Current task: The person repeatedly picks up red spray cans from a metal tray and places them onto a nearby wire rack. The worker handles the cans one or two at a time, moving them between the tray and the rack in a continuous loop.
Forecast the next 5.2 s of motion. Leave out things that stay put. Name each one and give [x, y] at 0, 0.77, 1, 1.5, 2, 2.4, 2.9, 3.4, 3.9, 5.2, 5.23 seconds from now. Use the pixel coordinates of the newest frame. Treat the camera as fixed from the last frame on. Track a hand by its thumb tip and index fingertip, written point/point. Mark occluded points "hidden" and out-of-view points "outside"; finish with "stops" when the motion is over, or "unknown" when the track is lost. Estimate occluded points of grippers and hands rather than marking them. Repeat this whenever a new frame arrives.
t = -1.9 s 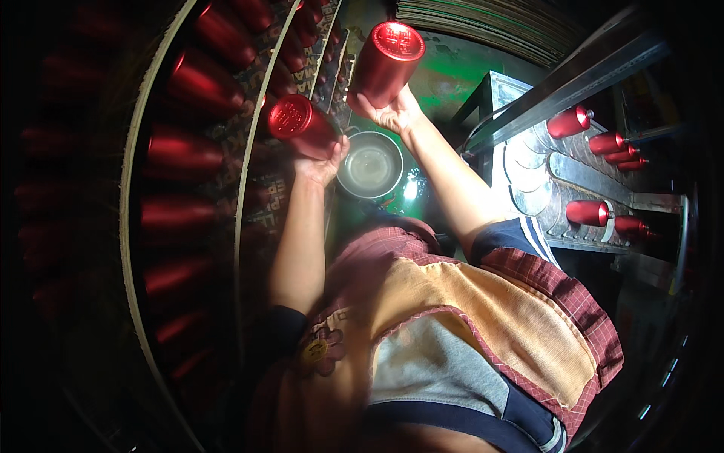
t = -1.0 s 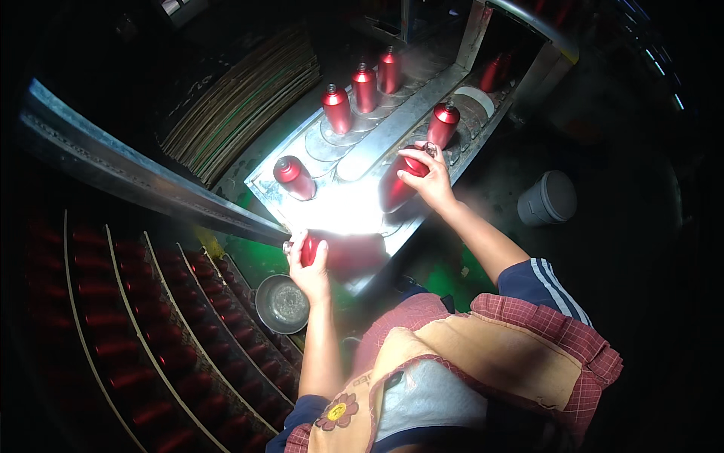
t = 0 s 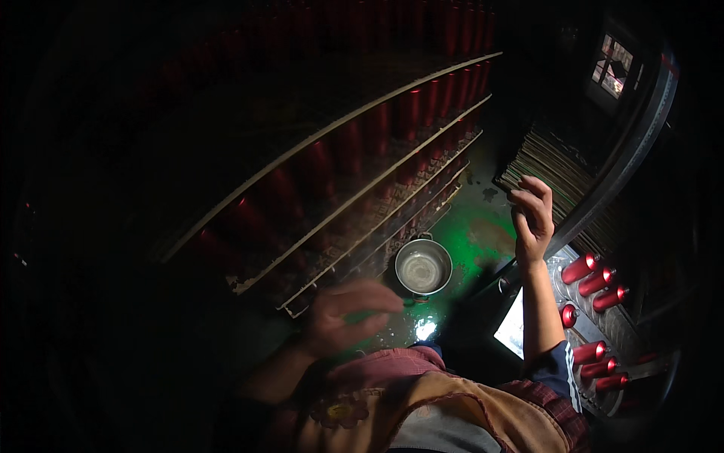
red metal can: hidden [233, 58] [234, 56] [148, 128] [318, 294] [382, 189] [394, 212] [492, 303] [555, 336] hidden hidden
red metal can: hidden [270, 47] [269, 42] [383, 51] [463, 169] [472, 193] [511, 331] [589, 404] [595, 396] hidden hidden
left hand: [380, 318]/[390, 309] [241, 34]/[236, 22] [243, 41]/[235, 26] [117, 126]/[106, 91] [286, 237]/[314, 206] [394, 191]/[416, 192] [401, 219]/[418, 222] [499, 276]/[500, 270] [552, 351]/[560, 345] [306, 4]/outside [311, 4]/outside
right hand: [516, 214]/[513, 196] [253, 35]/[248, 22] [258, 38]/[251, 22] [414, 31]/[421, 15] [470, 176]/[455, 171] [482, 196]/[461, 186] [536, 323]/[531, 310] [596, 405]/[605, 406] [595, 394]/[604, 392] [359, 5]/outside [355, 7]/outside

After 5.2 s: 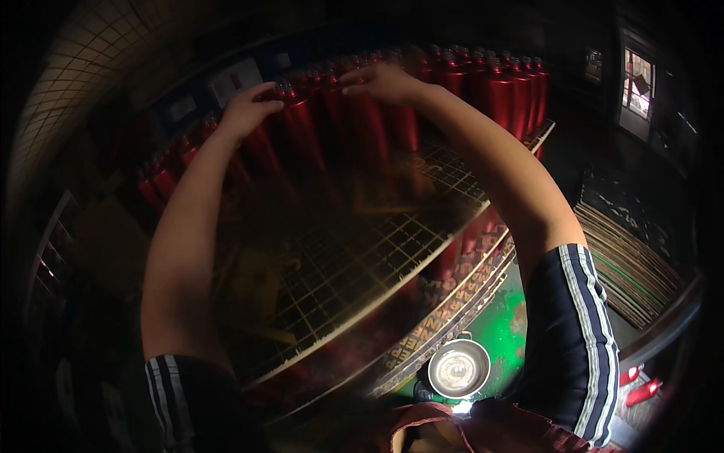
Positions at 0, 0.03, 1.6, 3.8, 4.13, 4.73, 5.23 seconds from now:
red metal can: [260, 145] [263, 143] [377, 411] hidden hidden hidden hidden
red metal can: [364, 122] [365, 123] [525, 290] hidden hidden hidden hidden
left hand: [275, 108]/[269, 90] [284, 105]/[278, 87] [387, 403]/[418, 392] outside [94, 345]/[89, 318] [177, 153]/[172, 135] [176, 162]/[166, 144]
right hand: [350, 99]/[344, 78] [345, 102]/[339, 82] [532, 299]/[509, 293] outside [434, 349]/[391, 327] [192, 145]/[187, 124] [201, 154]/[193, 132]

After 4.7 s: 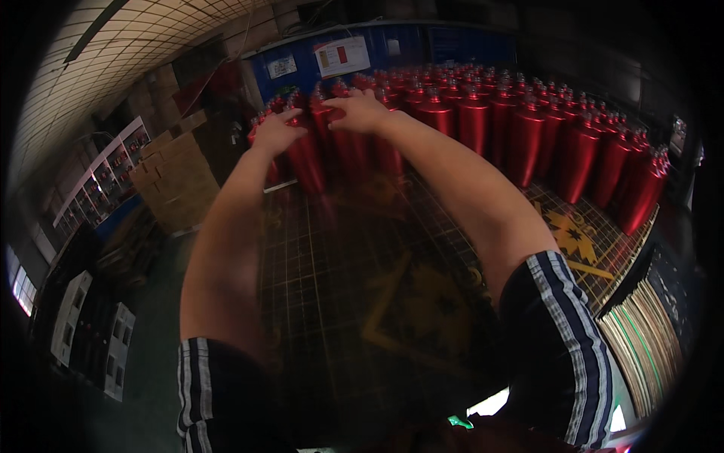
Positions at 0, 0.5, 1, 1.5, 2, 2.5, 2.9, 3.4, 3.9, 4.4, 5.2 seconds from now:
red metal can: [303, 156] [300, 164] [237, 421] [483, 395] [496, 347] [485, 419] hidden hidden hidden hidden hidden
red metal can: [348, 138] [353, 150] [601, 320] [597, 374] [586, 385] outside hidden hidden hidden hidden hidden
left hand: [303, 134]/[296, 111] [306, 145]/[296, 122] [129, 445]/[98, 359] [501, 397]/[522, 397] [517, 365]/[534, 368] [517, 428]/[522, 440] unknown
right hand: [330, 133]/[324, 106] [343, 146]/[336, 119] [652, 265]/[657, 221] [590, 394]/[591, 377] [595, 389]/[577, 379] unknown

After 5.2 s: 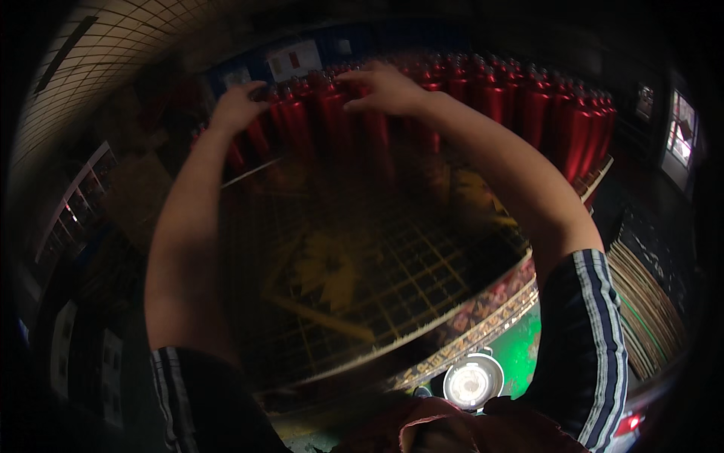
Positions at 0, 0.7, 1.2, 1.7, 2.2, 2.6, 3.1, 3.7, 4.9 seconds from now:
red metal can: [256, 134] [290, 144] [180, 376] outside [460, 350] [480, 397] hidden hidden hidden
red metal can: [368, 134] [344, 128] [573, 275] [565, 325] [578, 434] hidden hidden hidden hidden
left hand: [264, 107]/[263, 83] [294, 125]/[285, 106] [129, 339]/[118, 251] outside/[428, 439] [479, 366]/[500, 364] [496, 404]/[511, 409] unknown
right hand: [347, 113]/[337, 79] [342, 132]/[331, 107] [625, 283]/[629, 253] [569, 331]/[547, 319] [586, 423]/[577, 410] unknown

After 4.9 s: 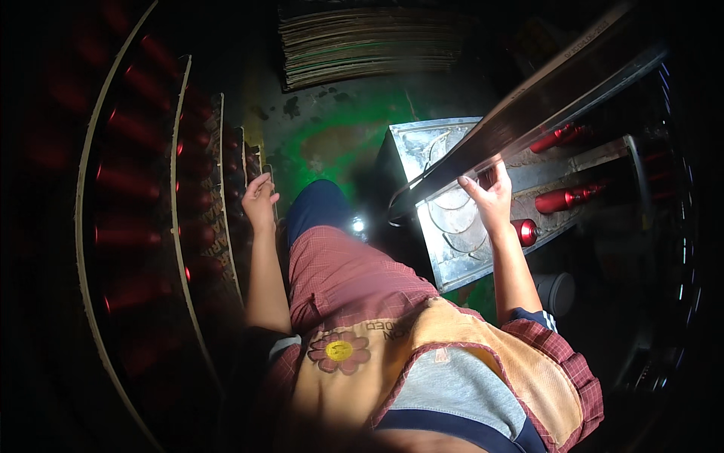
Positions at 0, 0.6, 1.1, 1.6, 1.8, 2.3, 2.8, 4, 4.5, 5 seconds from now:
red metal can: hidden hidden hidden hidden hidden hidden hidden [513, 204] [567, 175] [563, 46]
red metal can: hidden hidden hidden hidden hidden hidden hidden [446, 18] [425, 72] [416, 28]
left hand: [267, 182]/[268, 174] [390, 71]/[393, 70] [443, 51]/[446, 54] [521, 52]/[523, 56] [540, 58]/[543, 62] [574, 88]/[575, 92] unknown
right hand: [460, 181]/[472, 147] [566, 178]/[545, 161] [604, 191]/[586, 168] [635, 196]/[622, 175] [648, 224]/[637, 240] outside unknown

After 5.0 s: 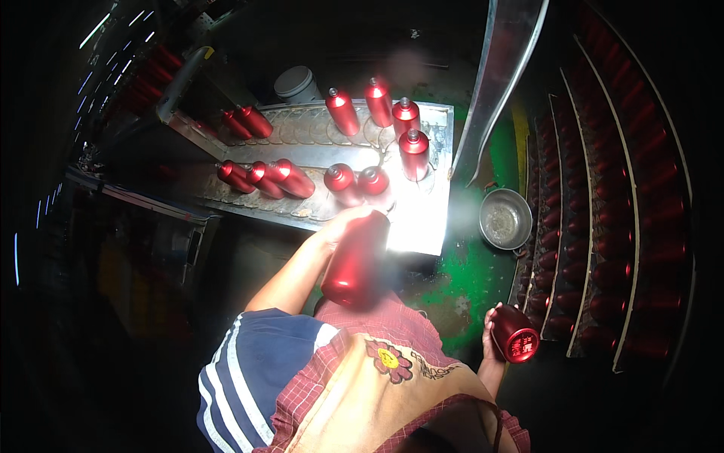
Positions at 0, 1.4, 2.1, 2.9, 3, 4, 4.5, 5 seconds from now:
red metal can: [355, 258] [227, 103] hidden hidden hidden hidden hidden hidden
red metal can: [514, 333] [248, 101] hidden hidden hidden hidden hidden hidden
red metal can: hidden hidden hidden hidden hidden [576, 160] [564, 158] [470, 256]
red metal can: hidden hidden hidden hidden hidden [633, 214] [615, 215] [554, 294]
left hand: [366, 207]/[381, 212] [249, 131]/[248, 122] [515, 280]/[541, 263] unknown
right hand: [523, 322]/[518, 304] [258, 115]/[251, 103] [525, 295]/[531, 274] unknown

